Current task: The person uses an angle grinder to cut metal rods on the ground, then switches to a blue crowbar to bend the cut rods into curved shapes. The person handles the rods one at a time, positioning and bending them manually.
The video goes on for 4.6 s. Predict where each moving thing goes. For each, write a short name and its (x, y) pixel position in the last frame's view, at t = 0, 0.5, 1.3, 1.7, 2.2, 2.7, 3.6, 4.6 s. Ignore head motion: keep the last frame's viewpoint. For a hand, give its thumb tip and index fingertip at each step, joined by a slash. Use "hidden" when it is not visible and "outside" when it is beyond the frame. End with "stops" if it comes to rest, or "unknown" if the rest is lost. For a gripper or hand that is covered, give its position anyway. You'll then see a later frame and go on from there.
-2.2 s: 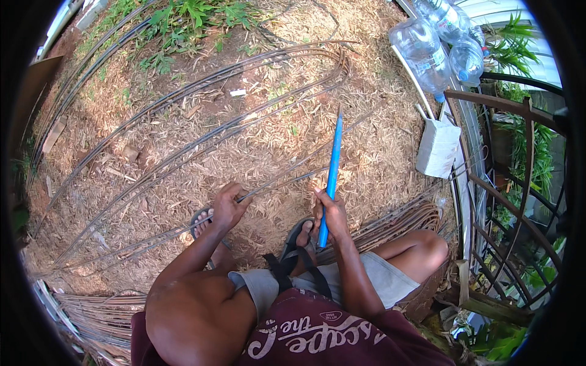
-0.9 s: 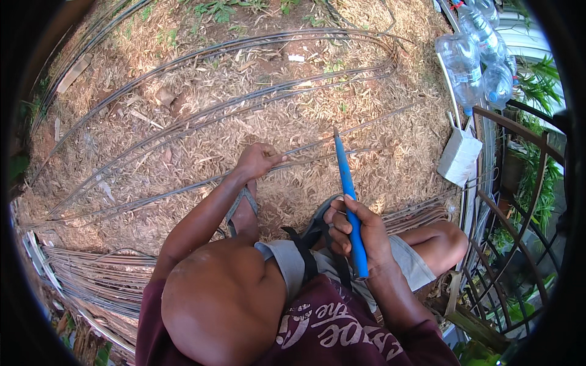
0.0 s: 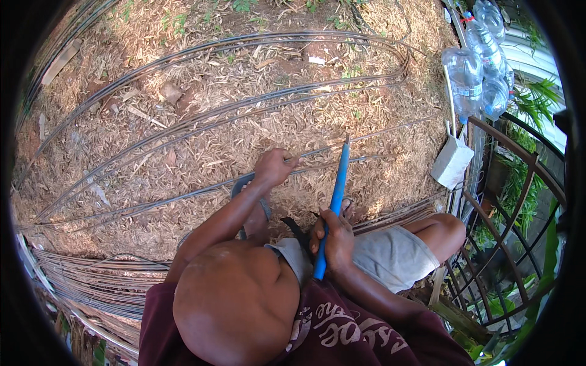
blue crowbar: (336, 203) (363, 200) (356, 166) (374, 170) (401, 166) (395, 184) (429, 177) (438, 171)
long thin steel rod: (278, 163) (260, 166) (200, 135) (290, 98) (258, 152) (303, 154) (302, 157) (305, 160)
left hand: (303, 161)/(292, 164) (280, 165)/(270, 161) (226, 139)/(208, 130) (320, 102)/(302, 104) (222, 174)/(215, 178) (329, 150)/(320, 158) (327, 154)/(318, 158) (327, 159)/(319, 158)
right hand: (326, 206)/(324, 221) (354, 220)/(356, 216) (348, 197)/(352, 191) (356, 201)/(363, 198) (383, 179)/(387, 179) (386, 199)/(383, 196) (436, 193)/(425, 196) (445, 185)/(442, 194)

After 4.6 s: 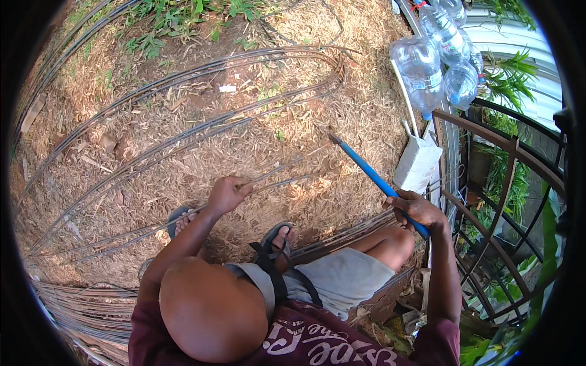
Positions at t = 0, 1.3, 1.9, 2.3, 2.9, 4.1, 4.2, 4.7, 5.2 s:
blue crowbar: (380, 184) (348, 194) (374, 181) (400, 168) (403, 160) (372, 131) (365, 126) (352, 151) (401, 169)
long thin steel rod: (234, 189) (233, 179) (234, 171) (236, 159) (228, 159) (259, 171) stops
left hand: (254, 187)/(249, 185) (263, 167)/(253, 169) (262, 163)/(248, 157) (265, 159)/(258, 150) (256, 158)/(251, 158) (404, 168)/(404, 171) (384, 173)/(385, 176) (329, 186)/(331, 188) (254, 31)/(225, 29)
right hand: (389, 200)/(389, 209) (348, 208)/(346, 215) (391, 208)/(383, 190) (418, 179)/(417, 178) (420, 163)/(418, 164) (368, 145)/(364, 140) (341, 149)/(340, 143) (287, 172)/(296, 156) (412, 185)/(407, 192)

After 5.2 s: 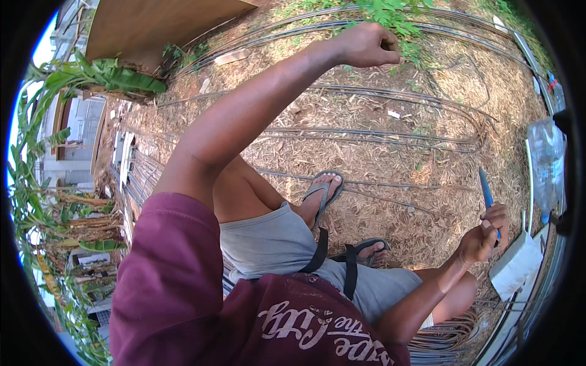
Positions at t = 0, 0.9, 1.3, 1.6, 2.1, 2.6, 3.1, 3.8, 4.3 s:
blue crowbar: (488, 201) (399, 162) (368, 168) (364, 166) (363, 165) (353, 161) (153, 108) (170, 50) (138, 74)
long thin steel rod: (298, 177) (298, 177) (273, 166) (267, 160) (276, 142) (255, 146) stops
left hand: (401, 60)/(390, 58) (240, 176)/(236, 179) (238, 160)/(241, 164) (218, 156)/(224, 157) (237, 137)/(237, 142) (228, 194)/(230, 196) (208, 310)/(211, 313) (152, 175)/(155, 177) (159, 146)/(161, 145)
right hand: (492, 222)/(487, 229) (438, 165)/(431, 160) (385, 178)/(390, 167) (376, 171)/(381, 164) (375, 180)/(380, 171) (357, 176)/(359, 177) (143, 116)/(157, 120) (168, 48)/(172, 47) (136, 69)/(140, 69)

